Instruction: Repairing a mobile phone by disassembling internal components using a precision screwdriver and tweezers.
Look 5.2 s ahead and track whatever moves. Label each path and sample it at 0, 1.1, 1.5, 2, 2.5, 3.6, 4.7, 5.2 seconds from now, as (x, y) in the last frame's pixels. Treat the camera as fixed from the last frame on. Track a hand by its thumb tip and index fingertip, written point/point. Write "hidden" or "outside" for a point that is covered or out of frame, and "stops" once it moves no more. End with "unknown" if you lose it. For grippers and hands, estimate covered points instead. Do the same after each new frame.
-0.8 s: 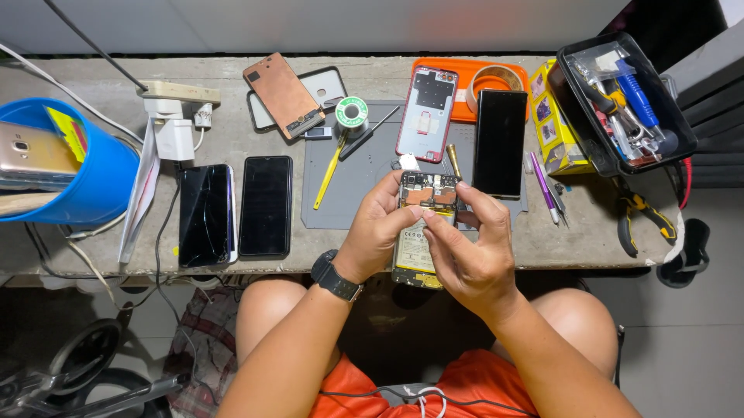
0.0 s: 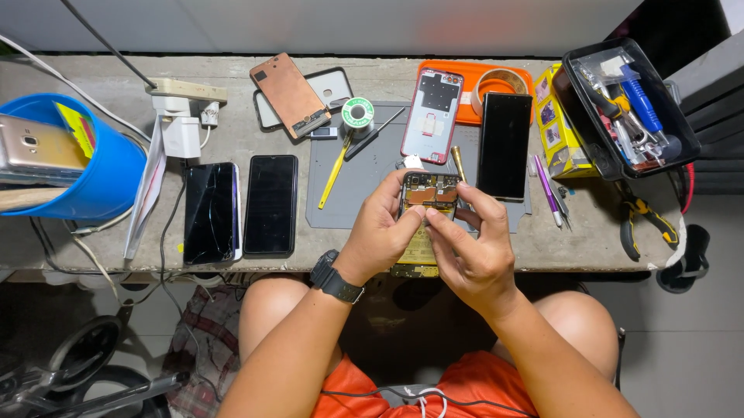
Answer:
opened smartphone with exposed battery and circuit board: (424, 225) (423, 225) (425, 225) (403, 237) (387, 242) (396, 246) (458, 228) (462, 229)
left hand: (420, 205)/(429, 169) (419, 203)/(429, 160) (418, 203)/(428, 161) (414, 218)/(434, 179) (399, 225)/(426, 195) (417, 230)/(435, 202) (455, 211)/(448, 175) (459, 216)/(451, 180)
right hand: (434, 224)/(429, 211) (433, 224)/(428, 209) (435, 225)/(431, 209) (430, 232)/(426, 221) (428, 234)/(438, 193) (442, 222)/(457, 181) (472, 204)/(491, 164) (475, 202)/(490, 166)

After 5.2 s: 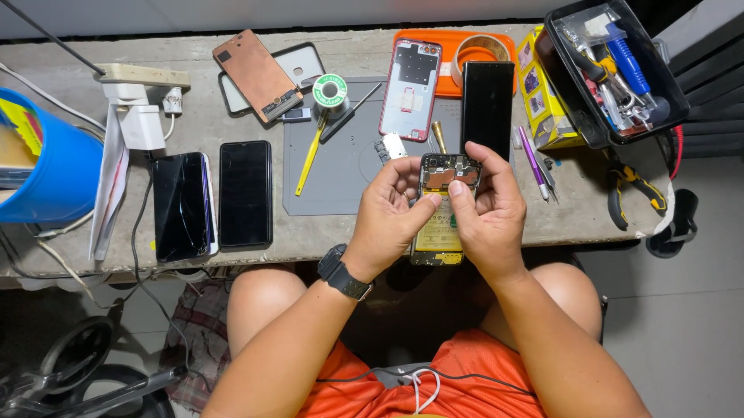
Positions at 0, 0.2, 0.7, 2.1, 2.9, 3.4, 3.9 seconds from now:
opened smartphone with exposed battery and circuit board: (443, 209) (443, 210) (435, 211) (432, 207) stops
left hand: (440, 196)/(430, 159) (443, 196)/(433, 161) (431, 182)/(424, 163) (429, 186)/(423, 161) stops
right hand: (455, 180)/(469, 141) (455, 180)/(471, 143) (443, 183)/(458, 145) (440, 186)/(451, 144) (441, 187)/(448, 142) stops

